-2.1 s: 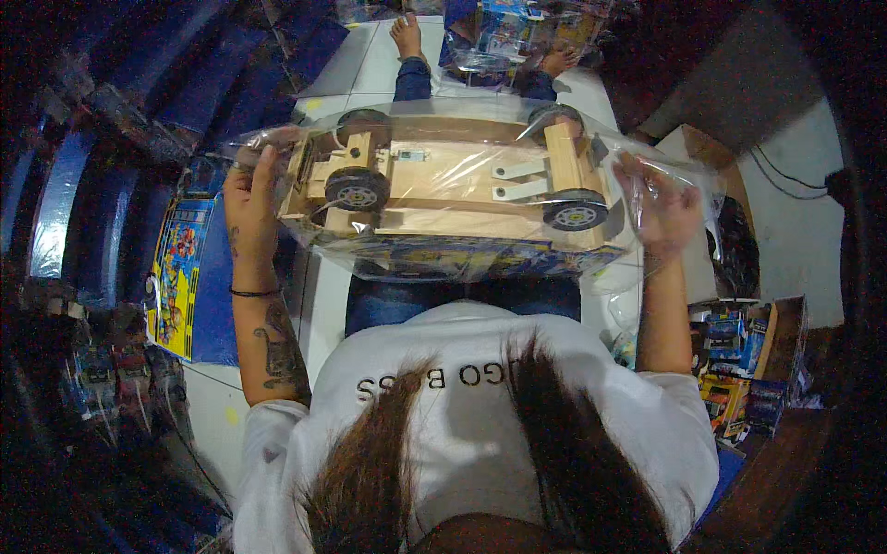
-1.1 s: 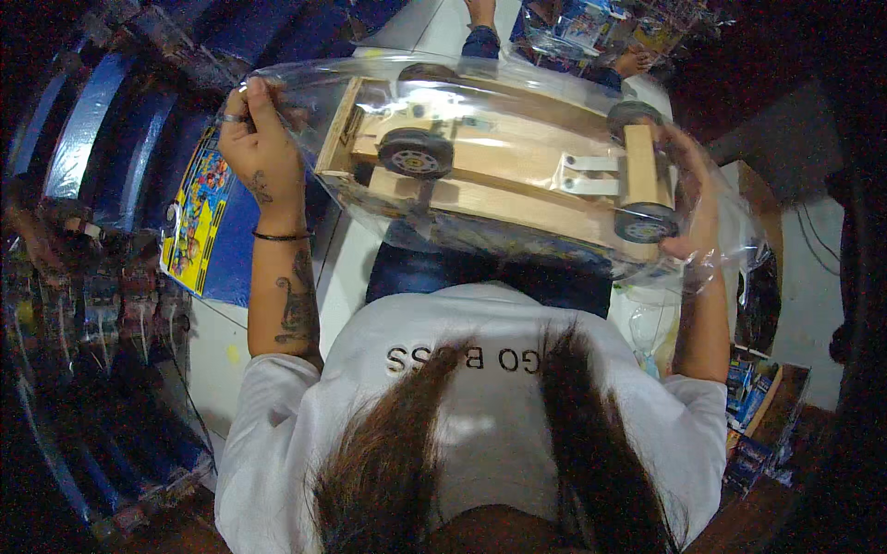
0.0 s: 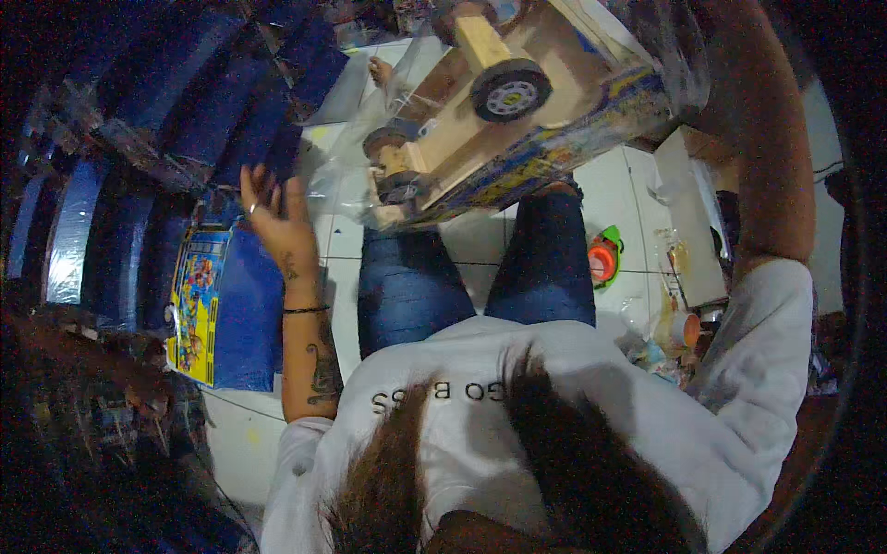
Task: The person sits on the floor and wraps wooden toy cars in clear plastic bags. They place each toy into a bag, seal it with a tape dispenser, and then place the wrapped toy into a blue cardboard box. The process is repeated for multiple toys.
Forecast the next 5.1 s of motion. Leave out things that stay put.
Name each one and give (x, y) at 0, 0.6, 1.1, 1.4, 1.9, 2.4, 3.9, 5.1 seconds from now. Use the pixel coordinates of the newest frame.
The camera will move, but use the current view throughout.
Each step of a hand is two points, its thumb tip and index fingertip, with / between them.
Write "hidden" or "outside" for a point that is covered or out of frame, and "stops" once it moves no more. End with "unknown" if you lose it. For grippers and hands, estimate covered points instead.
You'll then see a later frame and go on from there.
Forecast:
wooden toy truck with blue and yellow Sonic print: (483, 173) (501, 144) (450, 164) (426, 166) (430, 164) (506, 142) (455, 196) (465, 205)
clear plastic bag: (467, 171) (488, 145) (424, 144) (400, 147) (407, 149) (502, 148) (463, 183) (434, 196)
left hand: (311, 165)/(259, 144) (418, 123)/(418, 113) (314, 142)/(324, 144) (298, 166)/(313, 162) (304, 164)/(321, 158) (451, 99)/(461, 77) (244, 144)/(263, 153) (225, 145)/(234, 136)

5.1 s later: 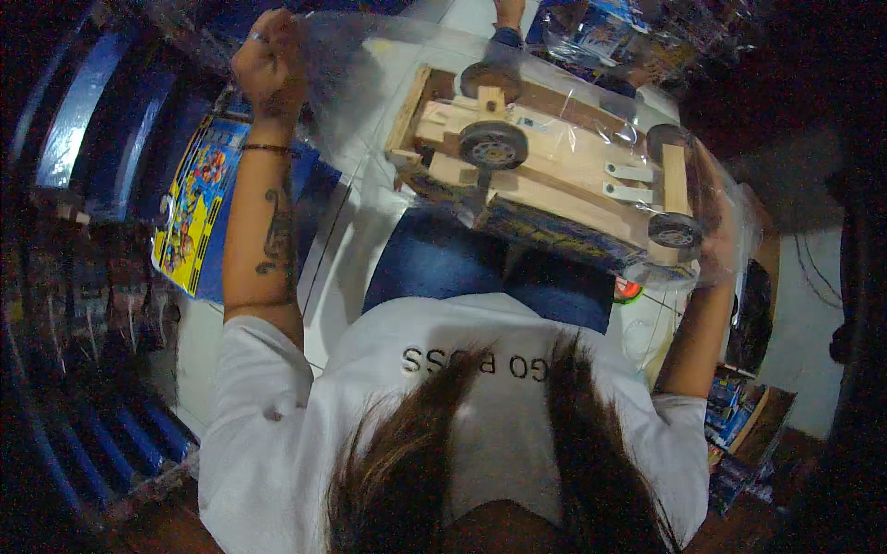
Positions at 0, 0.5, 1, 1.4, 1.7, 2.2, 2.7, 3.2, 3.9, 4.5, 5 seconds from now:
wooden toy truck with blue and yellow Sonic print: (543, 177) (631, 124) (604, 162) (559, 128) (505, 117) (567, 138) (602, 150) (572, 146) (576, 133) (590, 145) (578, 150)
clear plastic bag: (513, 155) (604, 113) (588, 161) (553, 100) (491, 85) (578, 127) (599, 133) (559, 141) (566, 135) (579, 146) (566, 150)
green and orange tape dispenser: (628, 289) (628, 289) (628, 289) (628, 289) (628, 289) (628, 289) (628, 289) (628, 289) (628, 289) (649, 263) (622, 61)
left hand: (278, 25)/(291, 20) (286, 48)/(297, 49) (608, 103)/(590, 67) (440, 28)/(457, 57) (363, 52)/(387, 60) (435, 81)/(470, 74) (511, 128)/(527, 93) (634, 220)/(636, 151) (659, 207)/(658, 136) (606, 206)/(610, 159) (613, 217)/(608, 182)

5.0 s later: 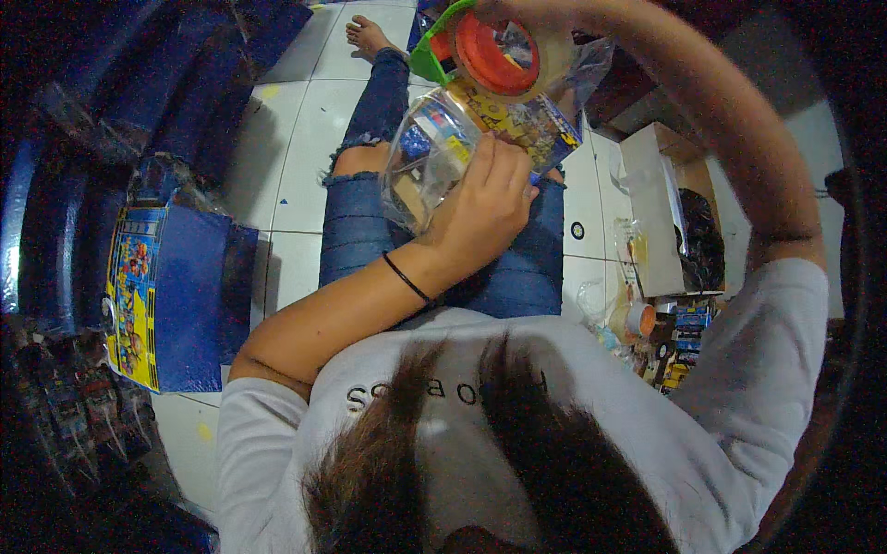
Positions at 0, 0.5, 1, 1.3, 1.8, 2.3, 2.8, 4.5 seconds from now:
wooden toy truck with blue and yellow Sonic print: (471, 145) (459, 143) (477, 139) (451, 101) (488, 116) (399, 141) (480, 160) (454, 170)
clear plastic bag: (460, 150) (446, 149) (477, 139) (451, 101) (488, 116) (386, 137) (469, 141) (449, 166)
green and orange tape dispenser: (488, 50) (571, 128) (548, 251) (596, 225) (584, 244) hidden hidden (608, 227)
left hand: (523, 199)/(509, 167) (522, 200)/(512, 168) (528, 193)/(537, 162) (488, 204)/(491, 180) (471, 54)/(466, 46) (417, 1)/(379, 6) (309, 83)/(294, 106) (460, 144)/(449, 146)
right hand: (481, 19)/(484, 5) (613, 139)/(585, 84) (549, 277)/(540, 241) (599, 237)/(610, 219) (443, 209)/(514, 149) (498, 150)/(499, 145) (599, 113)/(597, 125) (609, 220)/(607, 222)

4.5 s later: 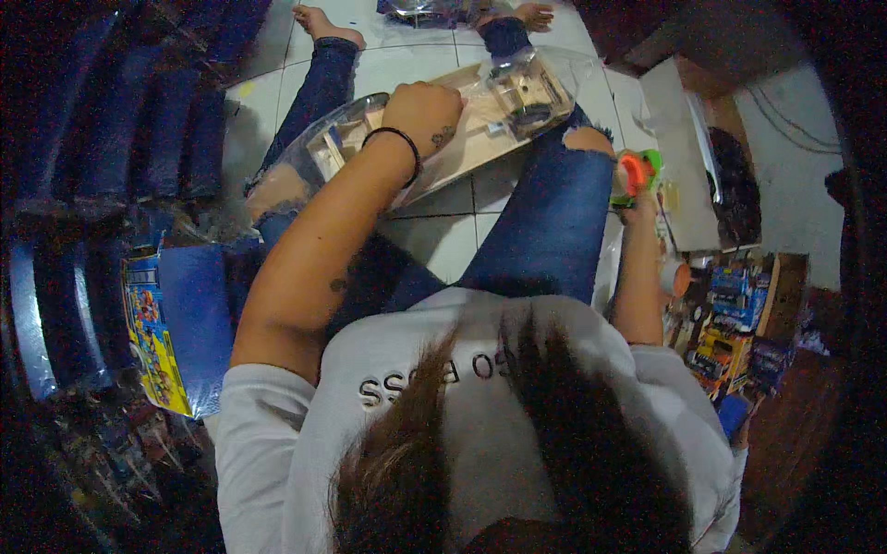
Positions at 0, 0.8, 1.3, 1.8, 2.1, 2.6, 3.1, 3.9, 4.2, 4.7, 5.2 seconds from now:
wooden toy truck with blue and yellow Sonic print: (450, 138) (446, 136) (426, 137) (441, 129) (444, 134) (436, 132) (479, 161) (480, 188) (492, 188) (493, 188) (483, 164)
clear plastic bag: (443, 136) (442, 137) (420, 138) (434, 129) (440, 134) (436, 132) (479, 149) (480, 188) (492, 188) (493, 192) (483, 171)
green and orange tape dispenser: (636, 176) (482, 37) (532, 119) (502, 228) (645, 185) (596, 176) (596, 176) (596, 176) (596, 176) (596, 176) (643, 55)
left hand: (452, 109)/(441, 113) (467, 113)/(462, 115) (466, 113)/(460, 111) (456, 101)/(443, 101) (468, 80)/(462, 57) (453, 69)/(441, 99) (407, 146)/(423, 157) (472, 288)/(505, 215) (481, 290)/(547, 245) (493, 285)/(516, 219) (491, 287)/(510, 167)
right hand: (636, 169)/(634, 169) (460, 15)/(471, 16) (541, 122)/(544, 83) (508, 223)/(509, 191) (642, 198)/(659, 185) (468, 153)/(529, 118) (529, 74)/(480, 87) (466, 100)/(460, 87) (497, 212)/(478, 171) (591, 164)/(610, 139) (656, 92)/(656, 54)

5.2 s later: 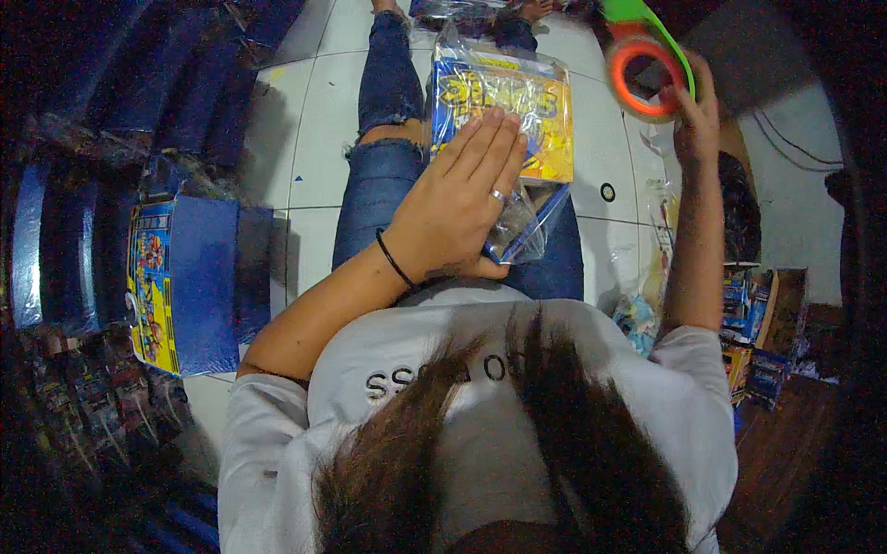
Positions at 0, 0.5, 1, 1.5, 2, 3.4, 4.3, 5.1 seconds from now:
wooden toy truck with blue and yellow Sonic print: (502, 138) (490, 146) (493, 146) (487, 123) (496, 94) (499, 117) (499, 134) (485, 150)
clear plastic bag: (502, 144) (496, 156) (493, 150) (487, 129) (497, 84) (498, 105) (499, 134) (485, 150)
green and orange tape dispenser: (647, 64) (426, 99) (618, 168) (593, 183) (593, 183) (586, 180) (471, 9) (497, 34)
left hand: (501, 260)/(526, 139) (496, 259)/(517, 144) (481, 266)/(507, 154) (544, 100)/(522, 67) (463, 76)/(436, 45) (500, 201)/(529, 111) (510, 196)/(532, 113) (415, 12)/outside
right hand: (658, 95)/(659, 63) (461, 96)/(422, 74) (642, 198)/(611, 165) (605, 170)/(616, 157) (589, 51)/(533, 36) (585, 170)/(600, 155) outside (540, 13)/(507, 12)

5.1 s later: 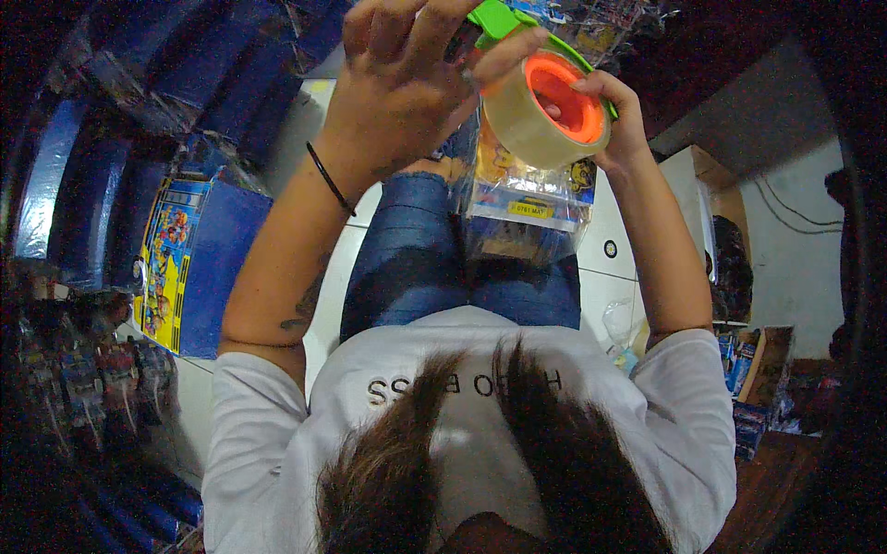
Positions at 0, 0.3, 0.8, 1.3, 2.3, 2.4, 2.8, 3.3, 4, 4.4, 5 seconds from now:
wooden toy truck with blue and yellow Sonic print: (527, 194) (527, 194) (527, 194) (527, 194) (536, 189) (537, 200) (530, 193) (528, 174) (522, 154) (501, 184) (462, 107)
clear plastic bag: (527, 194) (527, 194) (527, 194) (527, 194) (536, 189) (537, 200) (530, 193) (530, 166) (526, 140) (507, 173) (454, 94)
green and orange tape dispenser: (545, 94) (543, 89) (537, 78) (531, 85) (504, 79) (468, 108) (528, 106) (658, 208) (593, 242) (636, 226) (636, 226)
left hand: (491, 65)/(509, 39) (500, 62)/(517, 38) (471, 59)/(461, 45) (402, 25)/(401, 7) (529, 218)/(544, 164) (528, 226)/(543, 168) (526, 221)/(547, 168) (505, 243)/(531, 181) (578, 277)/(591, 216) (453, 69)/(443, 52) (502, 213)/(522, 167)
right hand: (581, 80)/(552, 74) (570, 74)/(541, 71) (563, 74)/(541, 59) (575, 70)/(550, 71) (572, 97)/(528, 44) (559, 110)/(494, 77) (619, 137)/(548, 102) (682, 245)/(667, 213) (591, 249)/(595, 229) (578, 135)/(549, 116) (525, 63)/(484, 82)

